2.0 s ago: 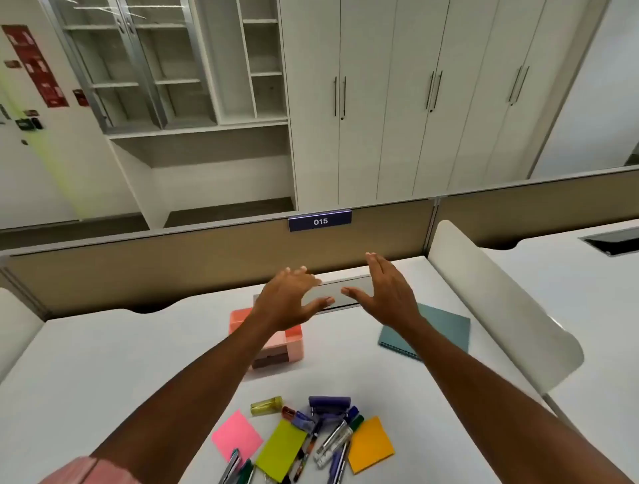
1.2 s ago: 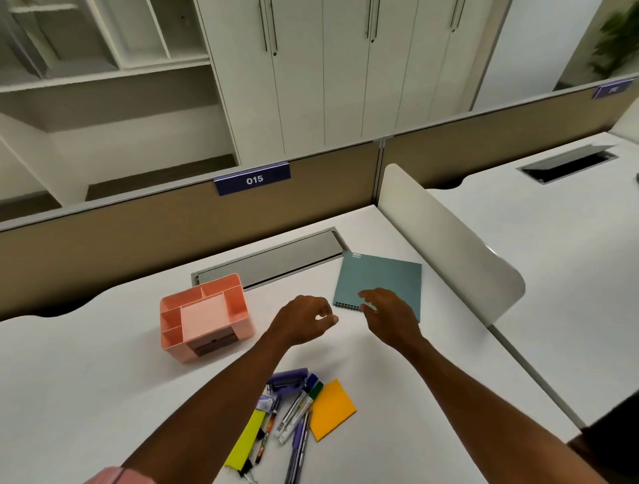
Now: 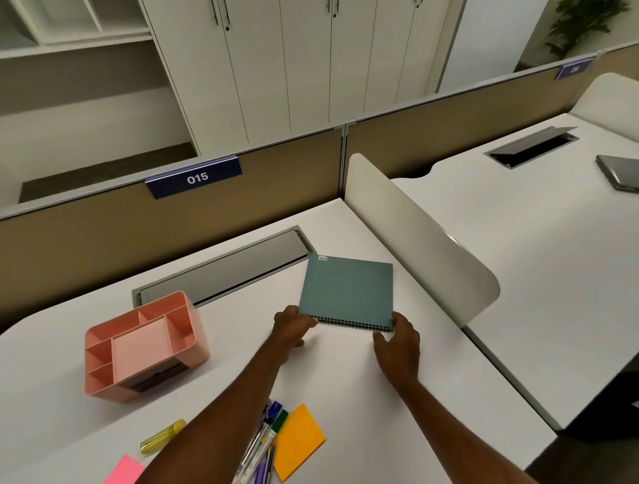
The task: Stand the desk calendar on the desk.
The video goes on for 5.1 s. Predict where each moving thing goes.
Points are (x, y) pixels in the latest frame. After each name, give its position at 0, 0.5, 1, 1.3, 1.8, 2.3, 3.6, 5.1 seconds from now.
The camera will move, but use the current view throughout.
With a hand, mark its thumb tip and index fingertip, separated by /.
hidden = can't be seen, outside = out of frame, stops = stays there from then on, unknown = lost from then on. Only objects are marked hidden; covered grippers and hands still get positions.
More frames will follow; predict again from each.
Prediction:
teal spiral desk calendar: (346, 292) (353, 287) (352, 287) (351, 289) (353, 273) (355, 263) (350, 265) (350, 272)
left hand: (314, 319)/(305, 312) (310, 303)/(305, 291) (309, 280)/(302, 269) (307, 274)/(307, 260) (305, 261)/(314, 246) (309, 236)/(310, 243) (307, 251)/(308, 260) (293, 278)/(286, 281)
right hand: (378, 335)/(390, 316) (390, 322)/(403, 304) (399, 292)/(411, 281) (402, 282)/(411, 273) (406, 264)/(414, 257) (402, 260)/(409, 262) (387, 274)/(377, 285) (388, 295)/(408, 295)

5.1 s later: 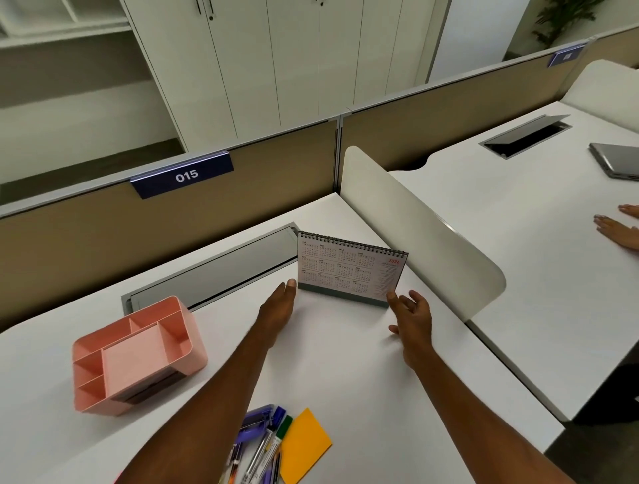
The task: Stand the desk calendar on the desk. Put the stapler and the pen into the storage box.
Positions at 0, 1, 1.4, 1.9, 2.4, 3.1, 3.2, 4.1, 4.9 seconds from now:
purple stapler: (256, 420) (257, 421) (249, 429) (212, 413) (162, 414) (143, 341) (147, 338) (170, 352) (169, 353)
left hand: (292, 279)/(285, 282) (269, 434)/(255, 397) (256, 440)/(252, 412) (215, 418)/(215, 385) (156, 401)/(169, 378) (137, 383)/(131, 352) (149, 387)/(141, 354) (165, 395)/(148, 355) (167, 402)/(149, 366)
right hand: (391, 293)/(411, 292) (295, 403)/(298, 391) (283, 418)/(283, 405) (240, 404)/(228, 386) (174, 412)/(167, 371) (157, 347)/(144, 311) (161, 343)/(146, 314) (185, 358)/(167, 342) (183, 371)/(160, 339)

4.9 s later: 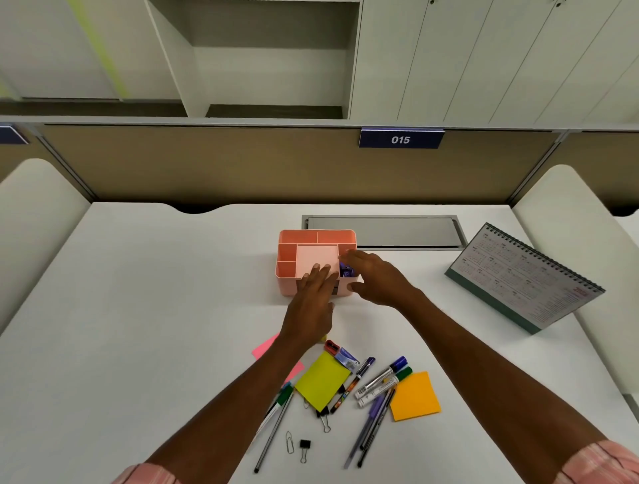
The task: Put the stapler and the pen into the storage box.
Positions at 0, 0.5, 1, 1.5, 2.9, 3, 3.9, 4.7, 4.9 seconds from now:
purple pen: (363, 430) (363, 430) (370, 422) (371, 436) (367, 369) (374, 340) (349, 246) (342, 250) (340, 249)
white marker with green cap: (384, 386) (384, 386) (384, 386) (392, 398) stops
left hand: (334, 303)/(333, 271) (355, 367)/(352, 340) (368, 440)/(357, 420) (372, 448)/(360, 441) (306, 426)/(308, 416) (290, 433)/(293, 419) (285, 436)/(284, 422) (289, 413)/(287, 399) (312, 402)/(311, 390)
right hand: (351, 288)/(343, 256) (355, 344)/(353, 316) (384, 417)/(378, 399) (383, 436)/(377, 424) (390, 354)/(387, 349) (398, 328)/(395, 322) (358, 234)/(359, 236) (339, 240)/(341, 236) (346, 241)/(350, 228)

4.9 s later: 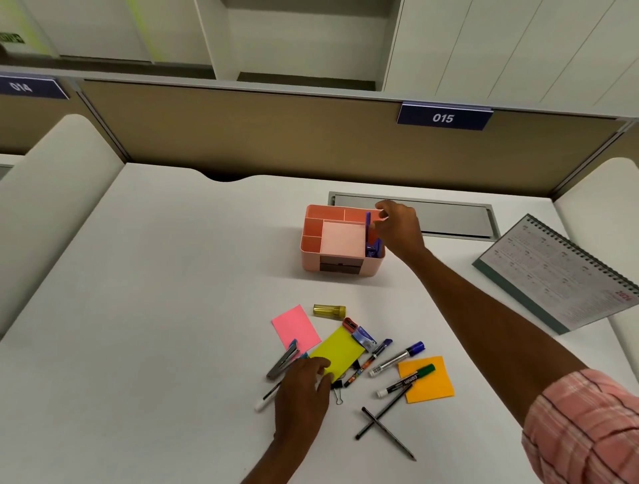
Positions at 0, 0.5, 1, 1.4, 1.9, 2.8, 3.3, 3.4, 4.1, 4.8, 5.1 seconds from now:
orange and black patterned pen: (367, 363) (378, 358) (383, 361) (387, 340) (401, 234) (379, 231) (372, 228) stops
orange sticky note pad: (426, 379) (426, 379) (426, 379) (426, 379) (426, 379) (426, 379) (426, 379) (426, 379) (426, 379) (432, 387) (440, 366)
left hand: (329, 372)/(329, 362) (372, 361)/(374, 363) (374, 358)/(372, 357) (385, 342)/(384, 341) (364, 338)/(365, 332) (334, 341)/(334, 332) (334, 340)/(333, 330) (334, 342)/(332, 331) (381, 360)/(380, 346) (403, 381)/(403, 366) (400, 361)/(405, 351)
right hand: (376, 220)/(382, 207) (407, 275)/(408, 268) (407, 330)/(403, 330) (402, 324)/(400, 319) (423, 221)/(424, 215) (386, 213)/(382, 218) (380, 211)/(379, 205) (380, 211)/(381, 199) (419, 342)/(417, 322) (457, 389)/(438, 352) (460, 367)/(446, 341)

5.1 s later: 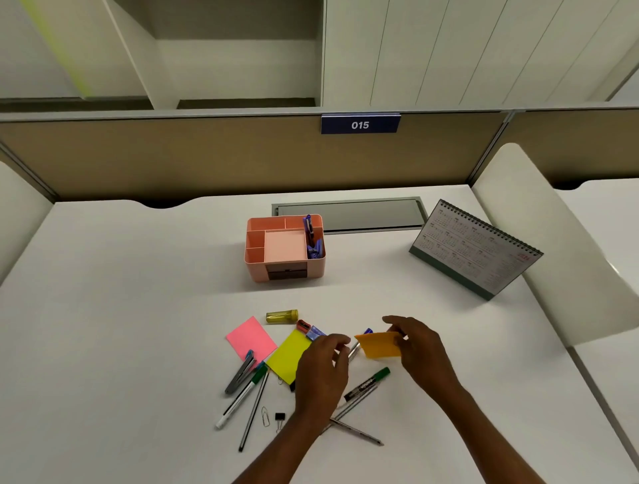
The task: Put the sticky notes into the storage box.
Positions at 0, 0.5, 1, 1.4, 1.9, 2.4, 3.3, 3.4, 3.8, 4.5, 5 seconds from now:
orange sticky note pad: (379, 344) (347, 300) (306, 205) (301, 196) (301, 218) stops
yellow-green sticky note pad: (288, 356) (288, 356) (288, 356) (288, 356) (288, 356) (288, 356) (288, 356) (288, 356) (302, 346) (301, 321) (305, 276)
left hand: (345, 347)/(348, 337) (335, 293)/(334, 285) (286, 205)/(288, 201) (281, 187)/(281, 183) (289, 209)/(284, 211) (287, 209)/(281, 212) (294, 267)/(293, 265) (300, 294)/(297, 291) (306, 371)/(293, 344) (302, 322)/(300, 319) (297, 263)/(290, 244)
right hand: (401, 343)/(385, 322) (348, 293)/(345, 272) (326, 194)/(323, 188) (321, 186)/(314, 180) (317, 211)/(314, 208) (315, 213)/(316, 210) (333, 257)/(331, 249) (330, 274)/(328, 267) (328, 312)/(324, 307) (306, 303)/(310, 315) (319, 270)/(319, 260)

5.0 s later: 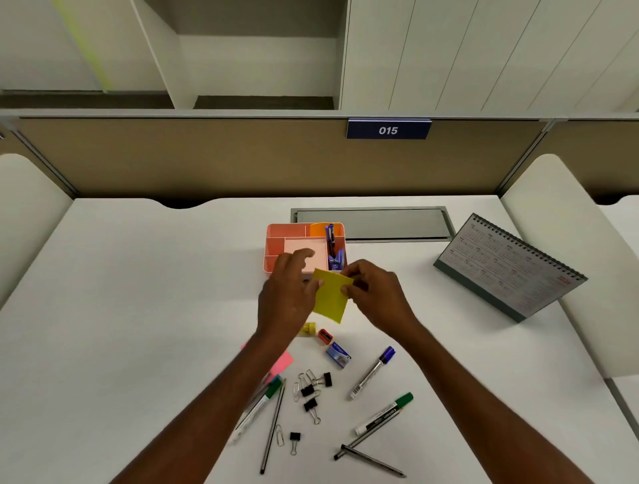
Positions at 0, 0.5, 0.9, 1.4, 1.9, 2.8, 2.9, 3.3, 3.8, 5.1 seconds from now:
yellow-green sticky note pad: (332, 294) (327, 208) (326, 206) (323, 224) (323, 227) (318, 228) stops
pink sticky note pad: (280, 362) (280, 362) (280, 362) (280, 362) (280, 362) (280, 362) (280, 362) (274, 349) (273, 354) (279, 298)
left hand: (321, 278)/(315, 258) (305, 202)/(306, 198) (310, 196)/(310, 193) (308, 215)/(306, 215) (310, 218)/(305, 216) (307, 293)/(306, 288) (300, 311)/(297, 301) (280, 352)/(259, 325) (267, 338)/(262, 327) (265, 282)/(267, 275)
right hand: (344, 286)/(344, 275) (349, 196)/(344, 190) (345, 194)/(342, 190) (341, 215)/(340, 217) (341, 221)/(342, 222) (328, 293)/(328, 284) (319, 316)/(316, 308) (290, 367)/(288, 361) (283, 374)/(281, 369) (301, 311)/(303, 308)

